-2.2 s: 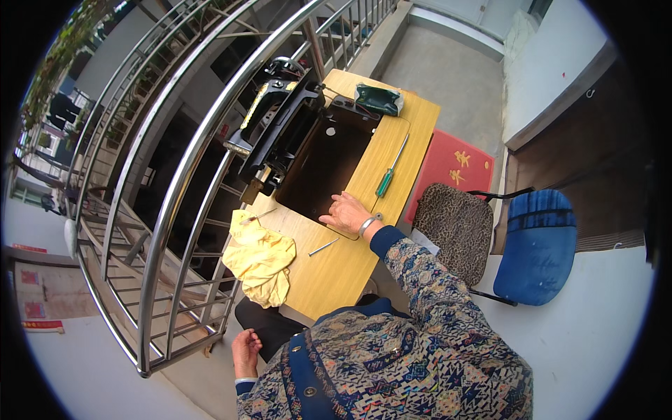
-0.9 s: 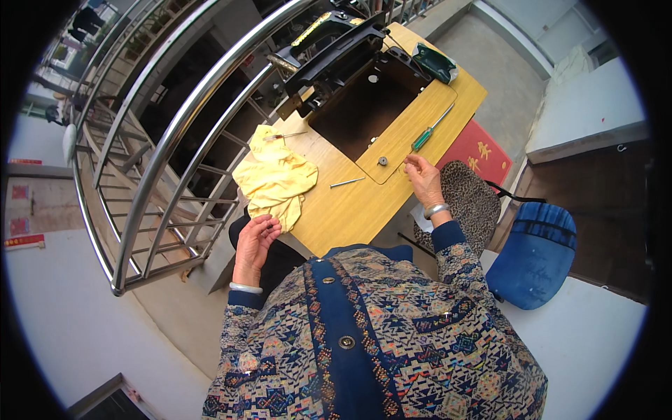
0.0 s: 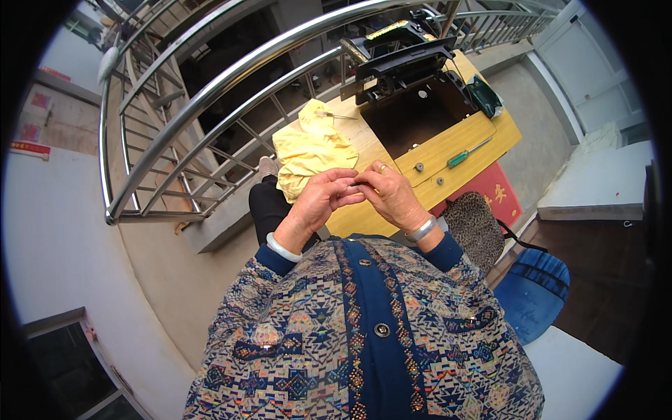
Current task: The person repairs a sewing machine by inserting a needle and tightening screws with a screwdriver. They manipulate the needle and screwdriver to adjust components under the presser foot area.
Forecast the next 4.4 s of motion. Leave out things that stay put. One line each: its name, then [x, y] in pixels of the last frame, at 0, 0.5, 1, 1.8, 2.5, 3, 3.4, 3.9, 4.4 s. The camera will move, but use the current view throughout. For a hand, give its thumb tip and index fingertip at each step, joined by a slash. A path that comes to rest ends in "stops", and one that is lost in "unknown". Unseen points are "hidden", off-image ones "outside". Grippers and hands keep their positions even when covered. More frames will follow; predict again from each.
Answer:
small dark screw with metal clip: [354, 186] [360, 175] [349, 171] [356, 177] [356, 181] stops
left hand: [346, 182]/[357, 173] [350, 178]/[357, 172] [340, 168]/[347, 172] [346, 174]/[351, 182] [345, 175]/[354, 184] [343, 176]/[348, 184] stops
right hand: [362, 186]/[362, 180] [368, 175]/[363, 178] [363, 180]/[359, 174] [364, 184]/[359, 176] [364, 188]/[360, 180] [414, 197]/[412, 186] unknown

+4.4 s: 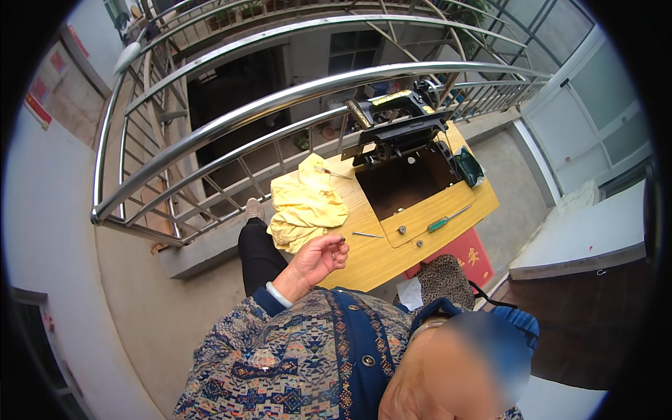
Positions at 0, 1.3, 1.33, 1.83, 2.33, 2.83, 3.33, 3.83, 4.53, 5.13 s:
small dark screw with metal clip: [342, 239] hidden hidden [350, 251] [351, 251] [344, 252] [337, 219] [362, 184] [375, 175] [377, 169]
left hand: [337, 235]/[339, 242] [343, 249]/[351, 247] [344, 250]/[353, 248] [344, 250]/[348, 251] [349, 252]/[350, 254] [341, 252]/[341, 255] [334, 220]/[334, 222] [359, 184]/[358, 185] [373, 176]/[374, 178] [389, 180]/[388, 180]
right hand: outside [349, 254]/[347, 245] [350, 255]/[347, 246] [356, 253]/[356, 254] [357, 249]/[360, 254] [350, 251]/[353, 258] [354, 252]/[361, 265] [363, 253]/[367, 265] stops

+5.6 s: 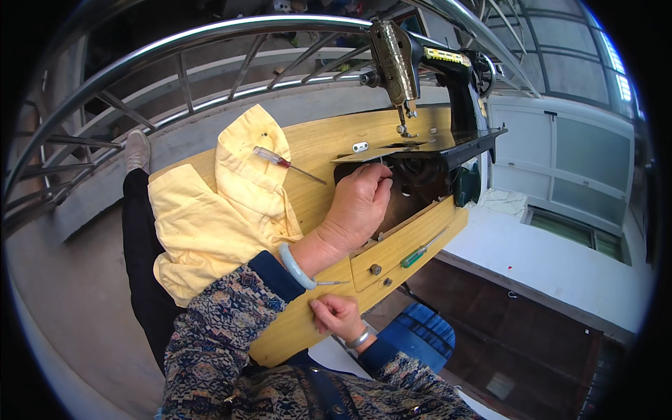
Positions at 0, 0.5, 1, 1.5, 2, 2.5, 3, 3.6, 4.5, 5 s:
small dark screw with metal clip: [384, 164] [399, 191] [403, 200] [416, 194] [424, 193] hidden hidden hidden hidden hidden
left hand: [388, 181]/[386, 176] [392, 202]/[390, 198] [401, 200]/[400, 204] [406, 188]/[417, 189] [410, 189]/[424, 193] [401, 178]/[416, 190] [394, 168]/[407, 175] [380, 168]/[396, 169] [381, 169]/[398, 171] [398, 171]/[413, 173]
right hand: [313, 303]/[316, 315] [323, 307]/[327, 312] [409, 202]/[403, 198] [427, 195]/[422, 197] [441, 191]/[443, 186] [429, 180]/[430, 180] [419, 178]/[424, 183] [410, 180]/[418, 183] [412, 179]/[421, 183] [425, 181]/[433, 186]

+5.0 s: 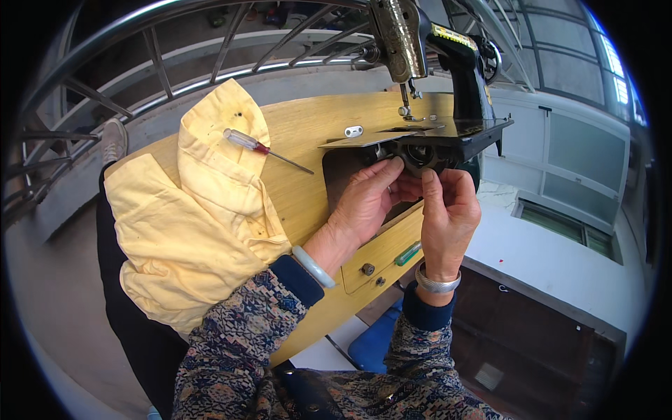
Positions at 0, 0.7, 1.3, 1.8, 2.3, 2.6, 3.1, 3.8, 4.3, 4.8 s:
left hand: [396, 160]/[414, 163] [416, 159]/[435, 165] [419, 159]/[429, 159] [420, 158]/[433, 161] [425, 159]/[436, 162] [423, 159]/[437, 165] [427, 164]/[434, 171] [427, 160]/[440, 171] [430, 162]/[442, 172] [429, 162]/[439, 180]
right hand: [428, 173]/[437, 179] [444, 172]/[448, 184] [449, 172]/[453, 185] [454, 172]/[457, 185] [455, 173]/[460, 185] [455, 173]/[458, 182] [454, 173]/[456, 181] [454, 172]/[458, 182] [436, 190]/[439, 189] [429, 177]/[424, 168]

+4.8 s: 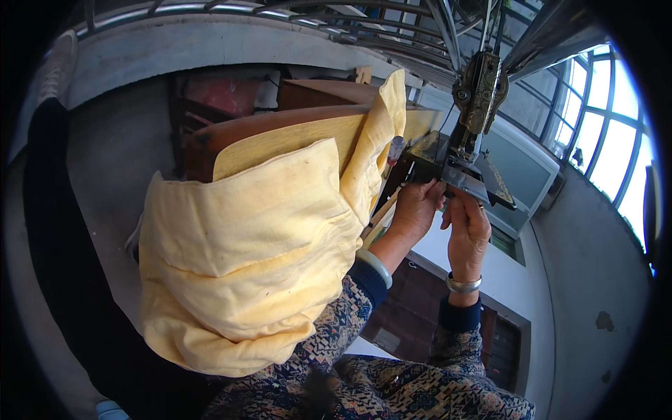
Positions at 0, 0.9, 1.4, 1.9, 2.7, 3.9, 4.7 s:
left hand: [445, 182]/[448, 197] [440, 183]/[444, 194] [440, 184]/[444, 196] [441, 183]/[446, 196] [440, 182]/[446, 189] [444, 181]/[447, 188] [437, 182]/[436, 189]
right hand: [454, 199]/[451, 191] [443, 177]/[447, 172] [446, 181]/[445, 175] [447, 198]/[443, 179] [444, 201]/[442, 179] [424, 244]/[423, 235] [381, 246]/[384, 222]

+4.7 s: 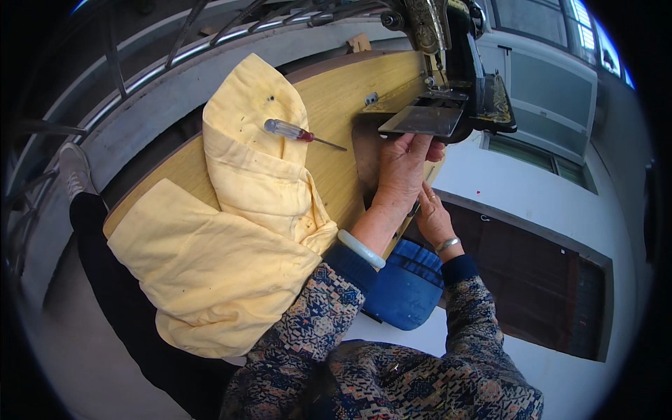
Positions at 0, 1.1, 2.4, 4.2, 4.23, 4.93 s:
green-handled screwdriver: hidden [445, 242] [363, 230] [350, 208] stops
right hand: [423, 212]/[418, 185] [455, 273]/[435, 237] [373, 273]/[331, 241] [372, 239]/[332, 203] stops

